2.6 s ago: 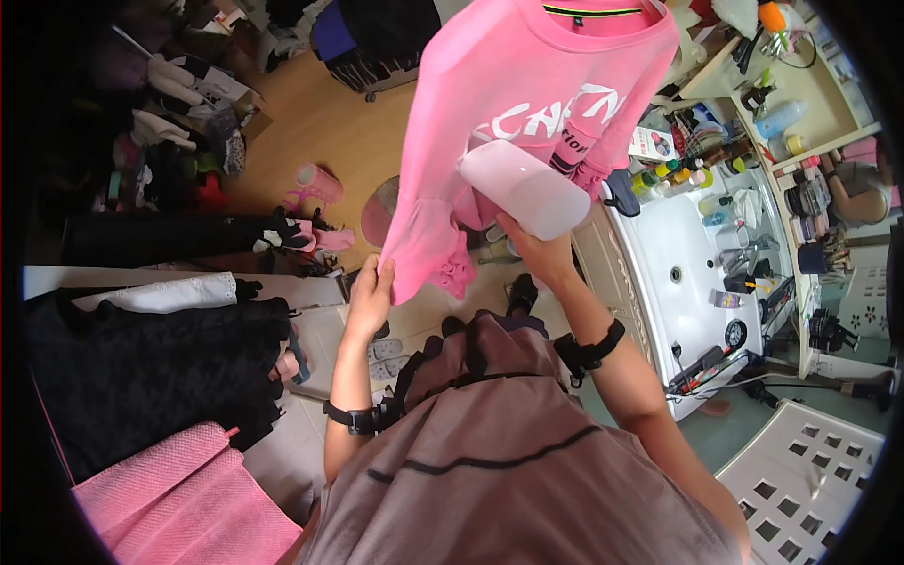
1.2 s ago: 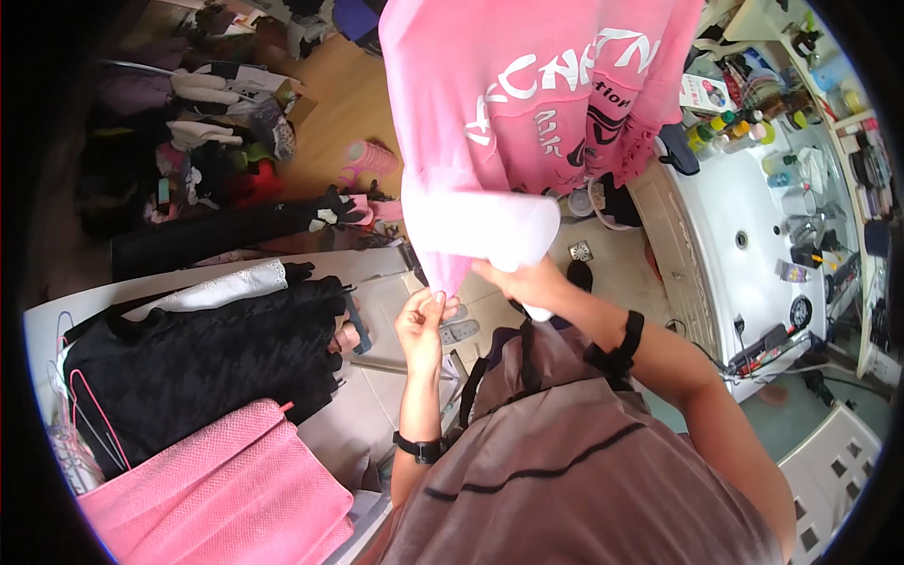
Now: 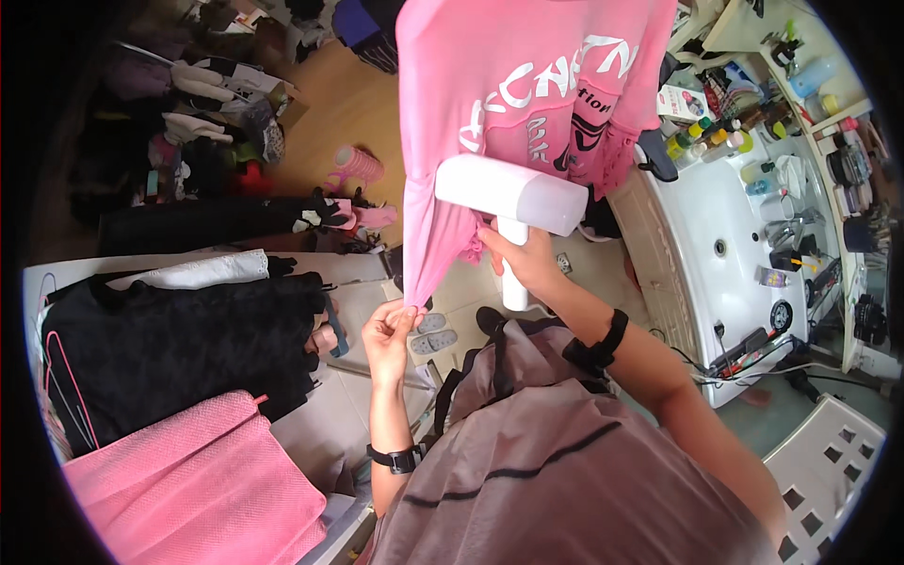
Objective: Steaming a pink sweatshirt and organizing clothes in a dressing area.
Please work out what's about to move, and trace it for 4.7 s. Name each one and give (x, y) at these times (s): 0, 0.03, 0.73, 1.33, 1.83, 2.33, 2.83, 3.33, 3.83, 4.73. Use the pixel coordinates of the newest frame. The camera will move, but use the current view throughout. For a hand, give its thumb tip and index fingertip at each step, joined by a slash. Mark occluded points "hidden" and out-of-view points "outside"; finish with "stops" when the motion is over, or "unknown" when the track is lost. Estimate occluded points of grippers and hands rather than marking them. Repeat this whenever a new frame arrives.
white handheld garment steamer: (511, 202) (511, 198) (488, 235) (494, 185) (516, 169) (559, 148) (607, 112) (626, 89) (630, 67) (644, 90)
pink printed sweatshirt: (523, 102) (525, 99) (554, 101) (548, 93) (546, 87) (533, 99) (534, 77) (534, 77) (534, 77) (520, 92)
left hand: (411, 308)/(411, 301) (412, 308)/(412, 301) (423, 309)/(422, 304) (403, 297)/(401, 296) (402, 283)/(392, 281) (398, 258)/(386, 245) unknown
right hand: (483, 235)/(489, 232) (481, 235)/(487, 233) (468, 266)/(471, 246) (464, 219)/(477, 214) (489, 191)/(500, 181) (551, 171)/(542, 148) (577, 137)/(581, 130) (596, 115)/(605, 107) (589, 90)/(596, 75) (607, 103)/(613, 105)

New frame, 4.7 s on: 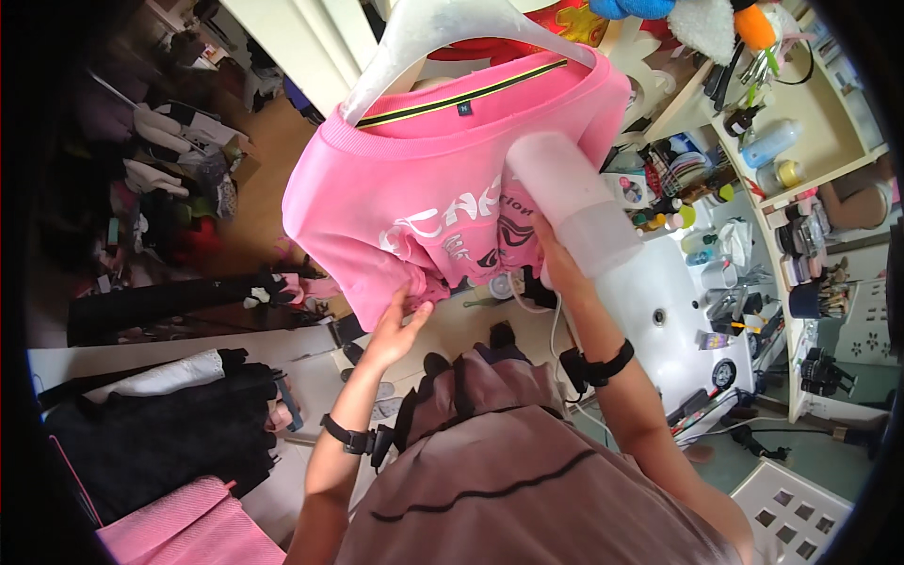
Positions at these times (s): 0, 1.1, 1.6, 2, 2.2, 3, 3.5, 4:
white handheld garment steamer: (572, 203) (442, 254) (402, 311) (436, 281) (448, 282) (525, 219) (490, 221) (567, 205)
pink printed sweatshirt: (445, 205) (451, 188) (423, 212) (411, 207) (408, 212) (406, 224) (398, 229) (411, 213)
left hand: (432, 313)/(415, 288) (316, 285)/(297, 262) (292, 316)/(297, 294) (284, 322)/(287, 299) (282, 326)/(282, 304) (323, 351)/(319, 331) (345, 343)/(335, 335) (321, 332)/(314, 326)
right hand: (530, 222)/(538, 221) (420, 285)/(423, 270) (393, 328)/(393, 309) (418, 304)/(422, 288) (437, 293)/(447, 277) (485, 237)/(486, 237) (462, 251)/(465, 235) (524, 216)/(526, 213)

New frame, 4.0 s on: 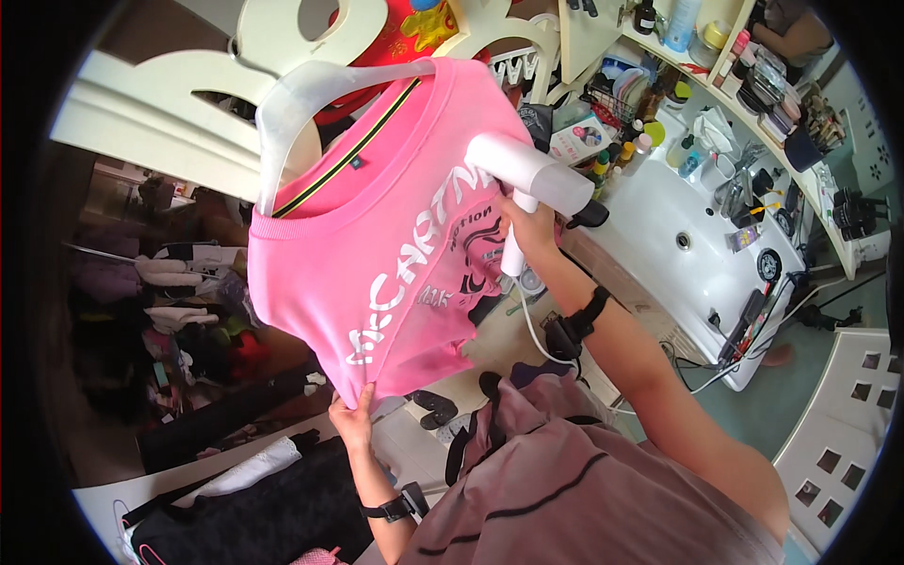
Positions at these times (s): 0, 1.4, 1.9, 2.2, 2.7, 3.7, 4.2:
white handheld garment steamer: (528, 179) (515, 140) (522, 135) (526, 144) (517, 170) (547, 179) (542, 166)
left hand: (369, 388)/(362, 386) (366, 380)/(362, 385) (366, 376)/(362, 377) (364, 374)/(360, 376) (356, 376)/(352, 376) stops
right hand: (495, 209)/(497, 205) (479, 168)/(489, 174) (480, 159)/(488, 168) (488, 169)/(495, 170) (492, 195)/(498, 191) (512, 186)/(516, 193) (508, 177)/(511, 185)

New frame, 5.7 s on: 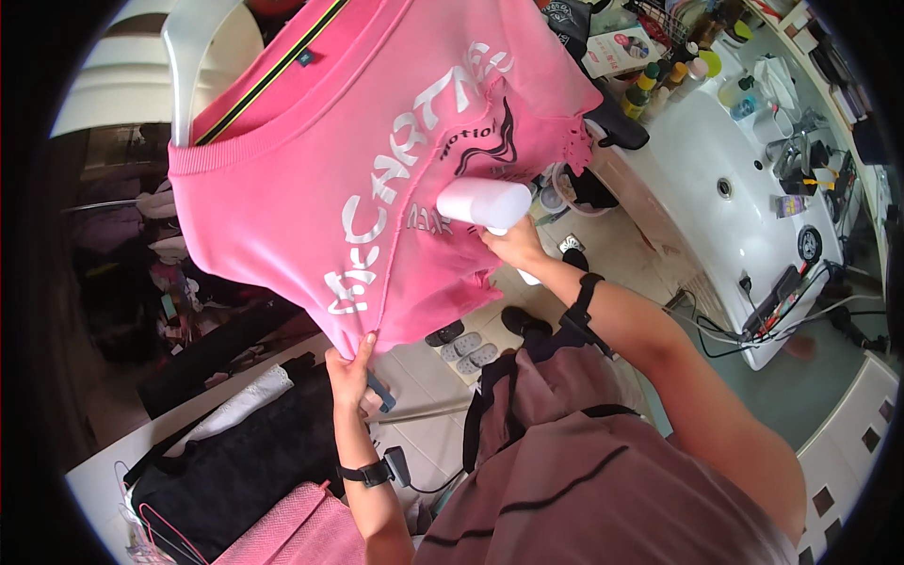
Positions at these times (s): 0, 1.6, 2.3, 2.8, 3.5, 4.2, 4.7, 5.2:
white handheld garment steamer: (484, 203) (463, 263) (455, 243) (476, 228) (625, 200) (485, 272) (478, 286) (470, 303)
pink printed sweatshirt: (388, 184) (389, 204) (389, 178) (397, 162) (412, 138) (381, 185) (377, 198) (365, 218)
left hand: (371, 336)/(372, 349) (354, 370)/(326, 341) (341, 352)/(333, 342) (323, 325)/(322, 317) (413, 225)/(427, 230) (376, 333)/(383, 316) (366, 351)/(375, 329) (349, 359)/(357, 329)
right hand: (479, 231)/(477, 213) (456, 293)/(456, 271) (457, 268)/(462, 252) (473, 261)/(479, 251) (594, 241)/(596, 236) (489, 299)/(492, 282) (472, 311)/(475, 292) (473, 322)/(471, 307)

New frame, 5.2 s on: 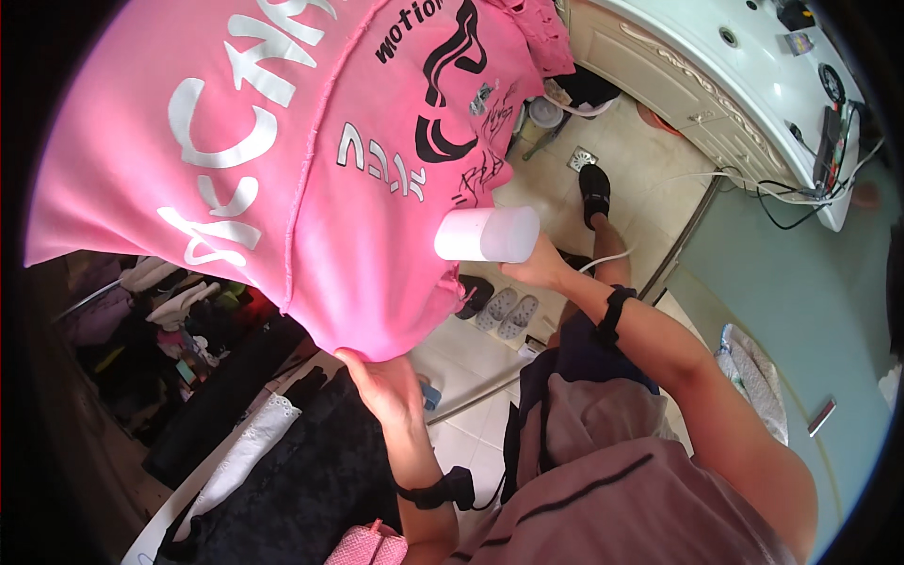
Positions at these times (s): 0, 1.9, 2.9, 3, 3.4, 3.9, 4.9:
white handheld garment steamer: (486, 236) (466, 149) (490, 52) (495, 76) (488, 38) (493, 16) (516, 86)
pink printed sweatshirt: (304, 155) (302, 174) (303, 143) (302, 142) (294, 144) (291, 150) (301, 165)
left hand: (335, 355)/(341, 311) (332, 392)/(323, 363) (328, 379)/(323, 351) (318, 373)/(315, 347) (298, 370)/(291, 346) (290, 377)/(286, 353) (278, 362)/(260, 364)
right hand: (498, 258)/(489, 240) (469, 176)/(467, 157) (484, 90)/(489, 87) (497, 107)/(502, 104) (470, 72)/(480, 78) (465, 51)/(472, 59) (497, 115)/(501, 105)

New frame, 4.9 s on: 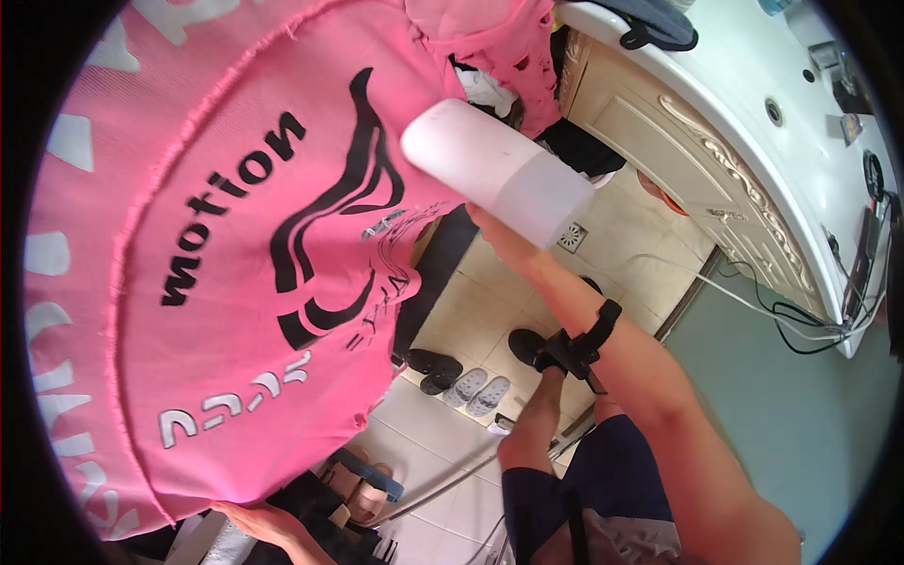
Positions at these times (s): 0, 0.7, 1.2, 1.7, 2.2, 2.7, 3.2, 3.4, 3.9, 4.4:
white handheld garment steamer: (496, 172) (489, 174) (510, 170) (508, 216) (422, 207) (406, 211) (408, 219) (422, 230) (446, 222) (412, 239)
pink printed sweatshirt: (233, 261) (292, 204) (327, 207) (325, 254) (322, 285) (317, 290) (323, 290) (331, 295) (336, 285) (321, 298)
left hand: (225, 498)/(209, 487) (238, 402)/(234, 391) (283, 350)/(268, 354) (319, 347)/(321, 338) (325, 387)/(321, 370) (328, 391)/(318, 373) (323, 390)/(312, 374) (321, 399)/(311, 382) (319, 415)/(305, 401) (323, 396)/(317, 386)
right hand: (467, 216)/(474, 198) (486, 196)/(492, 182) (503, 190)/(507, 180) (486, 226)/(484, 218) (439, 238)/(430, 230) (415, 234)/(402, 231) (411, 252)/(409, 240) (429, 251)/(420, 242) (447, 240)/(441, 227) (420, 260)/(406, 255)

